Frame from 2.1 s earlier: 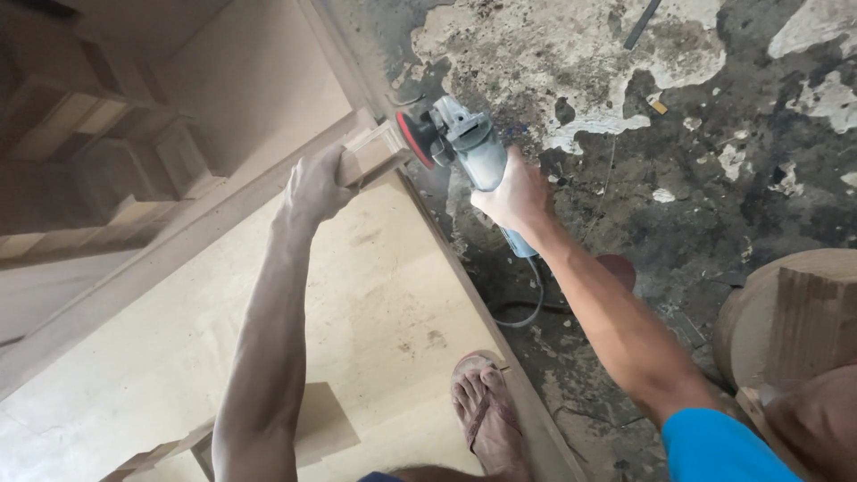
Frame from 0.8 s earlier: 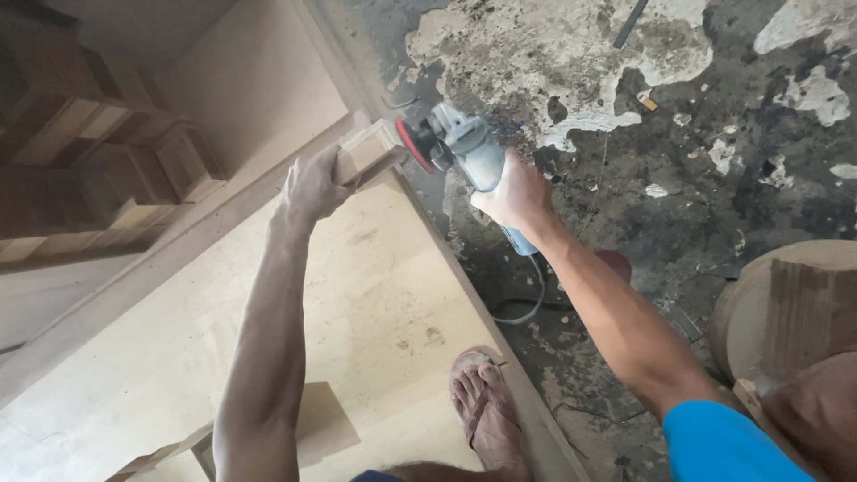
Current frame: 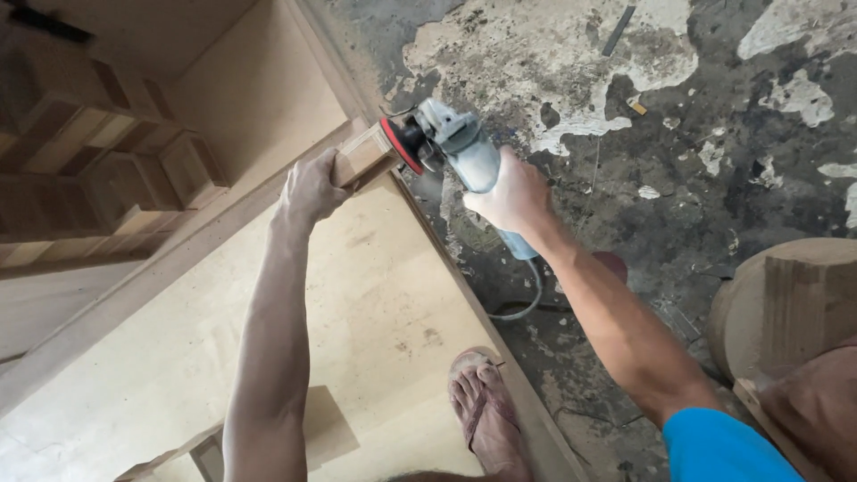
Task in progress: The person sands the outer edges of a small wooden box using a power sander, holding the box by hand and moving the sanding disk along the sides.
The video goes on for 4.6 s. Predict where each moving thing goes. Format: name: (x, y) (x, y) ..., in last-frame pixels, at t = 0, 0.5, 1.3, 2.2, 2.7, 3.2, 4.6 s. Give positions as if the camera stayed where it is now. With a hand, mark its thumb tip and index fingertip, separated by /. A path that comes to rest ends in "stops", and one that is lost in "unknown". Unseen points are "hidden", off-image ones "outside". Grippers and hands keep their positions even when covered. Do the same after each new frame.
blue-grey power sander with red disk: (466, 154) (506, 184) (515, 169) (456, 152) (462, 159) (466, 157) (466, 165)
left hand: (354, 190)/(342, 167) (359, 185)/(342, 156) (339, 193)/(320, 158) (351, 184)/(339, 159) stops
right hand: (465, 200)/(491, 171) (502, 221)/(524, 192) (501, 213)/(522, 185) (454, 199)/(479, 164) (460, 199)/(483, 172) (463, 196)/(486, 167) (460, 202)/(486, 175)

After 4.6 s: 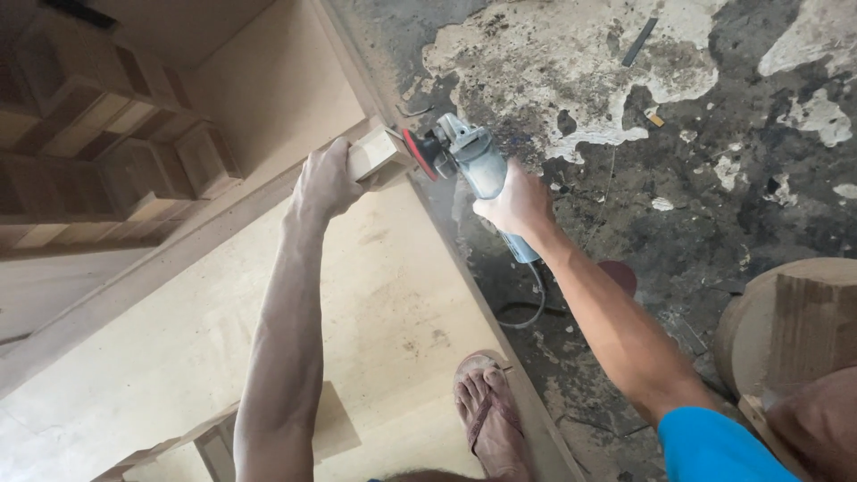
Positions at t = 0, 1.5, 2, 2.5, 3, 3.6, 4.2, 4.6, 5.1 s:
blue-grey power sander with red disk: (483, 169) (486, 168) (475, 151) (483, 161) (492, 172) (469, 149) stops
right hand: (476, 205)/(502, 179) (485, 209)/(507, 181) (471, 200)/(494, 164) (478, 200)/(504, 171) (485, 210)/(507, 184) (466, 194)/(488, 162) (472, 196)/(496, 167) stops

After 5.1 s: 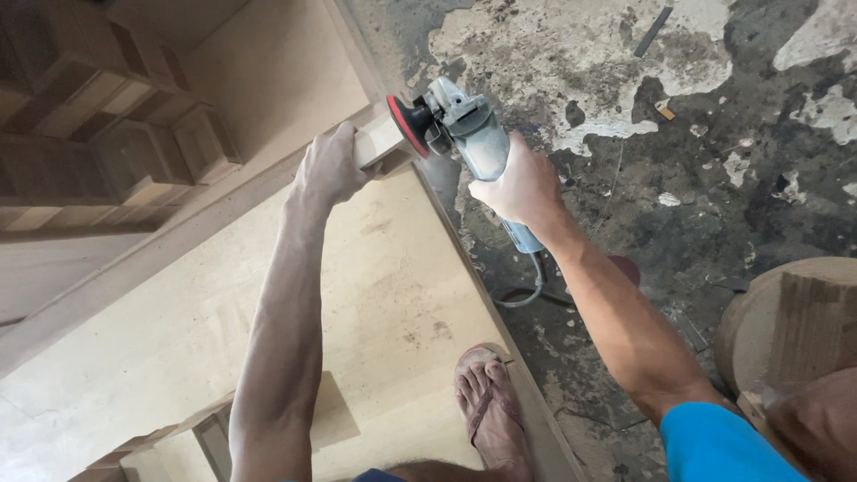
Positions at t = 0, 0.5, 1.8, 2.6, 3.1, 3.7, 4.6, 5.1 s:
blue-grey power sander with red disk: (478, 142) (483, 154) (479, 136) (483, 146) (510, 139) (481, 145) (514, 172) (578, 221)
right hand: (475, 187)/(502, 155) (480, 192)/(505, 166) (471, 184)/(498, 150) (476, 191)/(504, 159) (493, 181)/(522, 153) (476, 189)/(503, 158) (506, 213)/(528, 181) (554, 249)/(580, 229)

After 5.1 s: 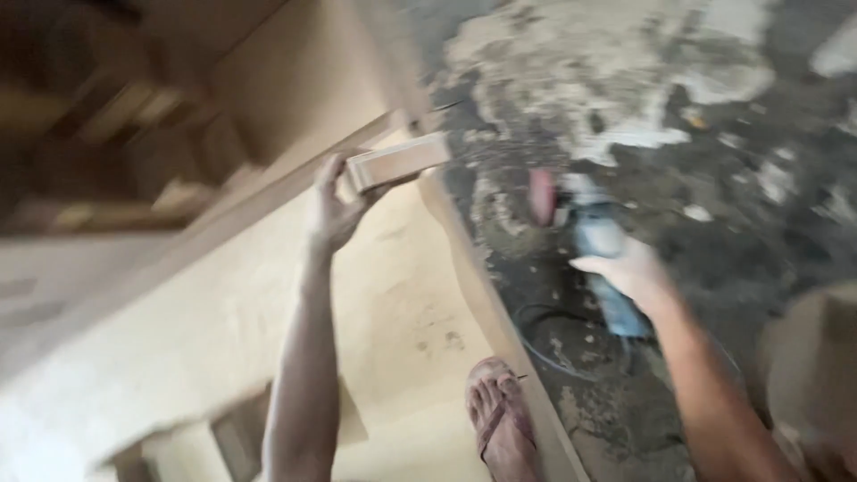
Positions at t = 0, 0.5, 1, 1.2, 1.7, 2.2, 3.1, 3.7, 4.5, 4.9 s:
blue-grey power sander with red disk: (596, 234) (603, 233) (557, 204) (533, 184) (501, 176) (496, 177) (506, 186) (497, 172) (500, 178) (512, 182)
small light wooden box: (396, 163) (386, 184) (391, 178) (407, 162) (408, 163) (406, 164) (399, 162) stops
left hand: (389, 188)/(367, 154) (357, 190)/(365, 185) (396, 200)/(352, 159) (401, 193)/(382, 168) (408, 186)/(390, 166) (403, 189)/(388, 165) (397, 190)/(384, 162) stops
right hand: (569, 263)/(598, 242) (578, 264)/(592, 253) (531, 250)/(556, 223) (507, 239)/(531, 205) (485, 228)/(515, 193) (479, 232)/(508, 193) (503, 223)/(524, 196) (493, 212)/(519, 180) (495, 214)/(522, 189) (504, 217)/(532, 195)

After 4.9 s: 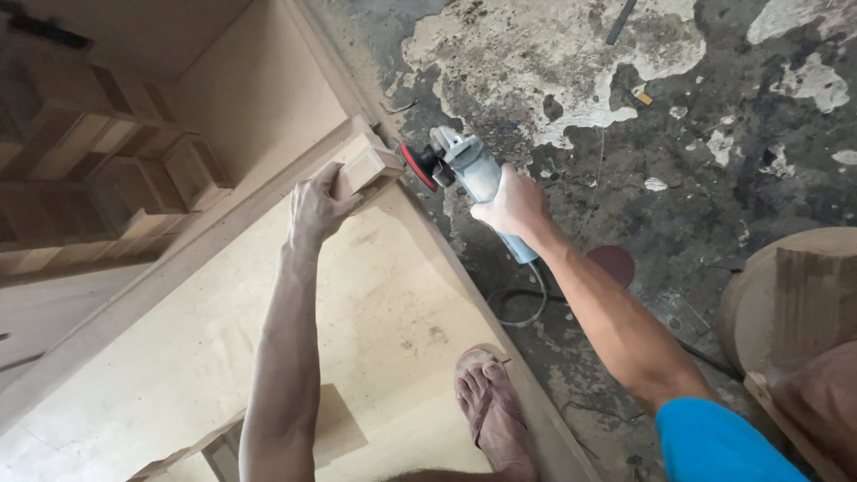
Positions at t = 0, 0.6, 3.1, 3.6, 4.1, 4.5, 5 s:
blue-grey power sander with red disk: (477, 175) (457, 164) hidden hidden hidden (565, 236) (571, 236)
small light wooden box: (363, 166) (357, 171) outside stops
small brown wooden box: hidden hidden hidden hidden (155, 285) (317, 282) (325, 252)
left hand: (360, 196)/(348, 173) (359, 196)/(346, 171) (173, 454)/(116, 469) (19, 228)/(13, 236) (186, 305)/(140, 321) (318, 298)/(280, 307) (305, 255)/(283, 241)
right hand: (472, 210)/(498, 185) (455, 207)/(481, 176) unknown

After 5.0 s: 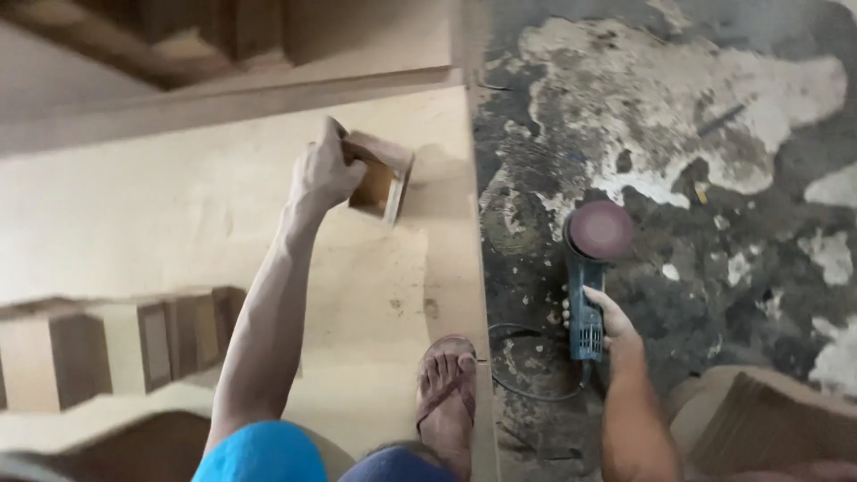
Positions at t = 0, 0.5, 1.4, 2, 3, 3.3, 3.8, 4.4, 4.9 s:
blue-grey power sander with red disk: (587, 274) (588, 267) (580, 172) (559, 151) (543, 171) (555, 186) (553, 175) (553, 171) (555, 165)
small brown wooden box: (376, 175) (433, 119) (461, 112) (463, 106) (459, 115) (466, 116) (473, 115) stops
left hand: (357, 168)/(343, 143) (420, 111)/(417, 103) (436, 84)/(439, 94) (443, 87)/(438, 104) (433, 89)/(431, 103) (435, 89)/(433, 104) (448, 89)/(442, 108) stops
right hand: (585, 290)/(574, 296) (580, 285)/(567, 294) (544, 206)/(582, 191) (532, 193)/(571, 178) (525, 206)/(556, 197) (534, 217)/(562, 207) (537, 212)/(565, 197) (534, 208)/(564, 198) (537, 202)/(570, 190)

